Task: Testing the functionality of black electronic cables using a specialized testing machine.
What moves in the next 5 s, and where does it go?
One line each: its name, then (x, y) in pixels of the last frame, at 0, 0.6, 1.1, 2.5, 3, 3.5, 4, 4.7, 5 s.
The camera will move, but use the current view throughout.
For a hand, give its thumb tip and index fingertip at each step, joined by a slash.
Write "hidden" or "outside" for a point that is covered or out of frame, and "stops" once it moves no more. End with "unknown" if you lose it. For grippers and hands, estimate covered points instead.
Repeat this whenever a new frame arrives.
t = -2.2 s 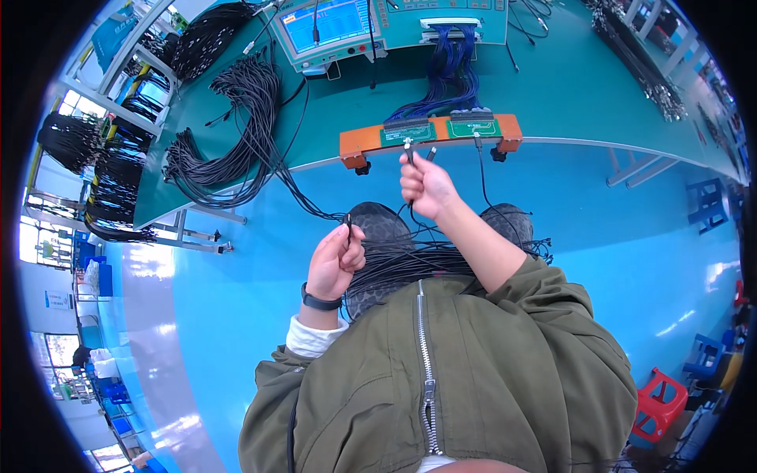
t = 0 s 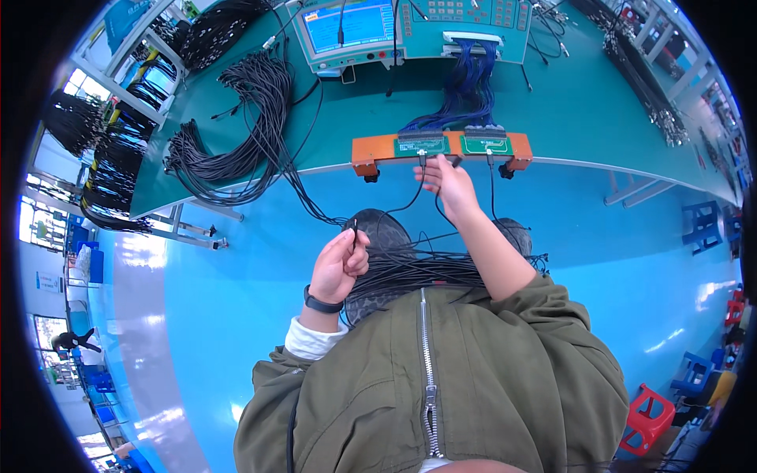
black cable with plugs: (414, 251) (461, 284) (440, 279) (450, 272) (448, 278) (442, 272) (450, 246) (448, 228) (444, 227)
right hand: (441, 156)/(424, 165) (574, 179)/(568, 189) (510, 157)/(509, 170) (489, 158)/(493, 157) (486, 156)/(493, 159) (507, 175)/(515, 179) (640, 219)/(641, 225) (631, 224)/(630, 221) (630, 221)/(627, 214)

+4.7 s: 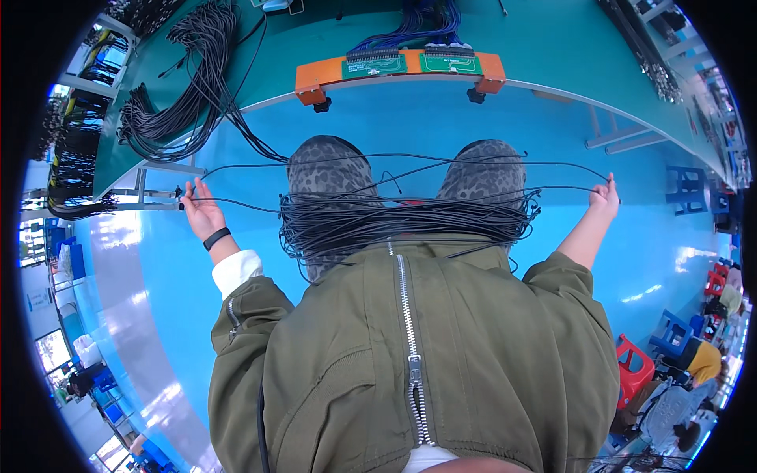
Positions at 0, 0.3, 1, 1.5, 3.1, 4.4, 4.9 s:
black cable with plugs: (400, 176) (398, 179) (408, 203) hidden hidden hidden hidden
black cable with plugs: (408, 156) (405, 157) (413, 192) (410, 219) (394, 229) (403, 230) (403, 230)
left hand: (184, 197)/(192, 188) (198, 212)/(204, 205) (213, 230)/(222, 228) (179, 223)/(189, 217) (367, 85)/(387, 93) (339, 147)/(340, 147) (320, 190)/(319, 183)
right hand: (618, 168)/(616, 164) (615, 165)/(613, 157) (603, 228)/(590, 224) (640, 189)/(626, 187) (455, 83)/(443, 94) (508, 175)/(505, 173) (459, 185)/(459, 186)

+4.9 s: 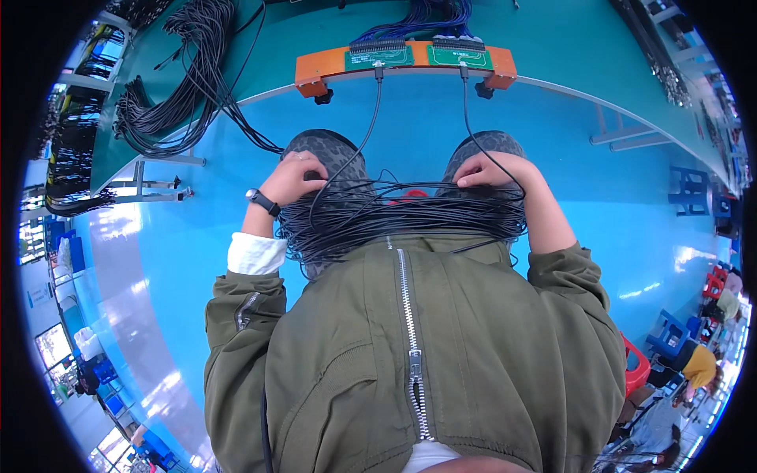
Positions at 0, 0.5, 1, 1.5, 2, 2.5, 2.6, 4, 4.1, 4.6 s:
black cable with plugs: (408, 234) (408, 234) (408, 234) (408, 234) (408, 234) (408, 234) (408, 234) (396, 215) (397, 214) (408, 208)
black cable with plugs: hidden hidden hidden hidden (229, 136) (267, 164) (267, 163) (246, 172) (247, 169) (247, 154)
left hand: (321, 183)/(320, 176) (307, 138)/(307, 134) (265, 141)/(266, 141) (239, 124)/(242, 124) (225, 129)/(231, 126) (283, 154)/(286, 181) (281, 151)/(290, 175) (319, 73)/(339, 63) (317, 74)/(340, 70) (363, 63)/(382, 80)
right hand: (465, 181)/(465, 181) (494, 153)/(493, 154) (522, 169)/(525, 152) (522, 166)/(522, 168) (547, 131)/(543, 131) (533, 158)/(529, 171) (531, 169)/(527, 183) (473, 66)/(459, 78) (471, 67)/(458, 80) (465, 83)/(454, 98)

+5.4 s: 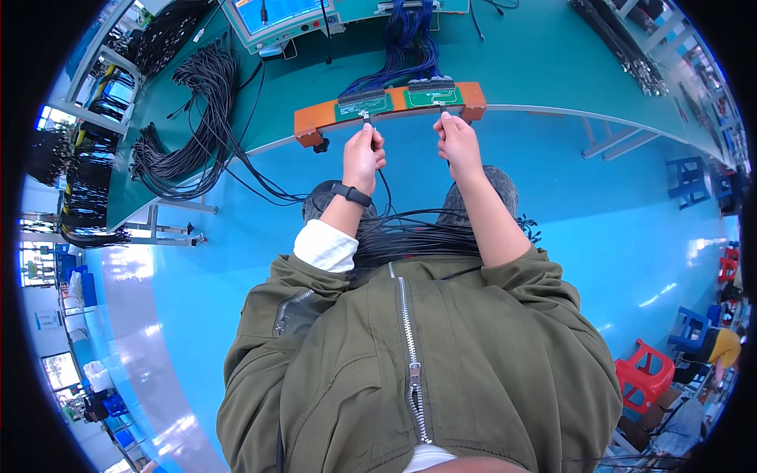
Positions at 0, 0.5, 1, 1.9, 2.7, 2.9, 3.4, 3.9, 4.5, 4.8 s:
black cable with plugs: (408, 239) (409, 239) (409, 239) (406, 235) (402, 235) (402, 229) (404, 238) (386, 236) (395, 258) (366, 261)
black cable with plugs: (258, 193) (259, 192) (259, 195) (232, 171) stops
left hand: (366, 126)/(379, 140) (363, 127)/(377, 140) (362, 125)/(375, 139) (309, 171)/(319, 178) (357, 124)/(368, 140) (367, 119)/(381, 133) (297, 139)/(318, 141) (153, 230)/(160, 218) (195, 258)/(205, 252) (129, 199)/(144, 187)
right hand: (447, 116)/(437, 130) (442, 118)/(433, 131) (441, 113)/(429, 125) (511, 157)/(506, 156) (442, 114)/(431, 127) (439, 116)/(428, 129) (527, 112)/(514, 121) (638, 192)/(628, 189) (638, 175)/(623, 166) (724, 151)/(715, 128)

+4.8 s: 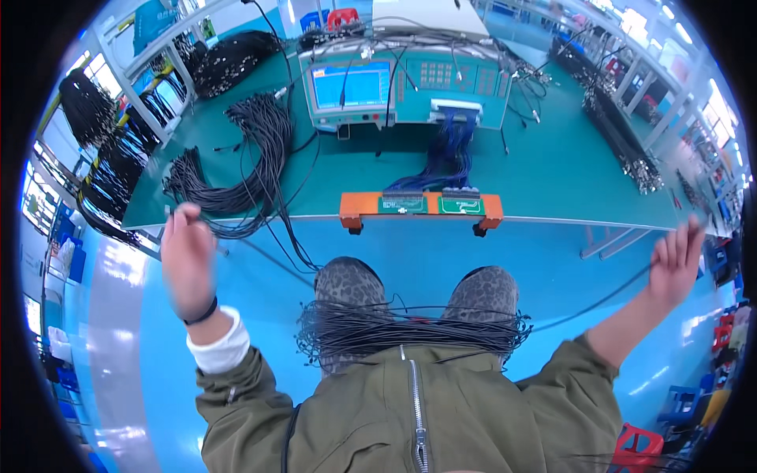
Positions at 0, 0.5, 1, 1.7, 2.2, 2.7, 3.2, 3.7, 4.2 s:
black cable with plugs: (426, 329) (407, 296) outside (211, 21) (277, 23) (295, 20) (314, 7) (320, 11) (303, 10)
left hand: (180, 217)/(198, 213) (334, 35)/(383, 33) (327, 214)/(333, 214) (352, 181)/(347, 179) (353, 183)/(347, 181) (350, 183)/(345, 182) stops
right hand: (697, 232)/(688, 217) (407, 130)/(409, 130) unknown

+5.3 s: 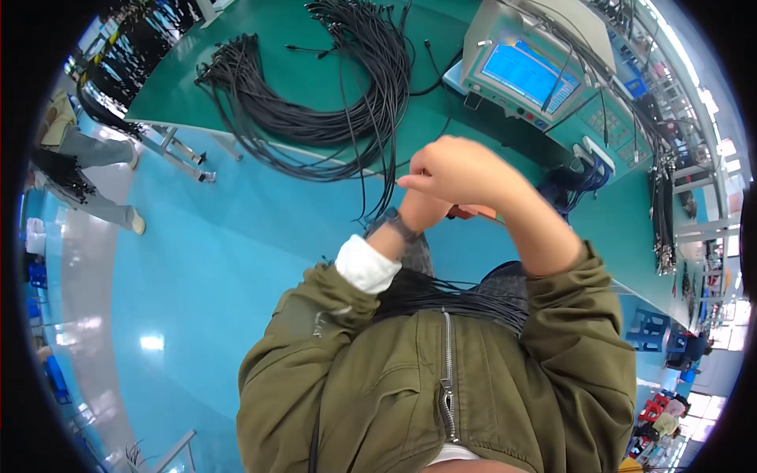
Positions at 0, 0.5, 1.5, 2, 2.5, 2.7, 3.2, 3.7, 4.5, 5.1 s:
black cable with plugs: (352, 136) (347, 148) (509, 300) (523, 331) (513, 325) (503, 321) (499, 318) (494, 316) (491, 318) (484, 310)
left hand: (460, 184)/(462, 186) (344, 194)/(352, 207) (287, 232)/(287, 236) (269, 218)/(278, 215) (470, 206)/(481, 202) (509, 224)/(516, 226) (503, 237)/(507, 236) (500, 228)/(500, 233) (502, 226)/(502, 231) (487, 213)/(487, 226)
right hand: (419, 170)/(436, 170) (398, 253)/(396, 257) (642, 300)/(635, 312) (633, 370)/(634, 359) (594, 272)/(590, 267) (545, 244)/(536, 251) (548, 251)/(540, 257) (547, 249)/(538, 254) (551, 243)/(544, 248) (571, 261)/(562, 255)

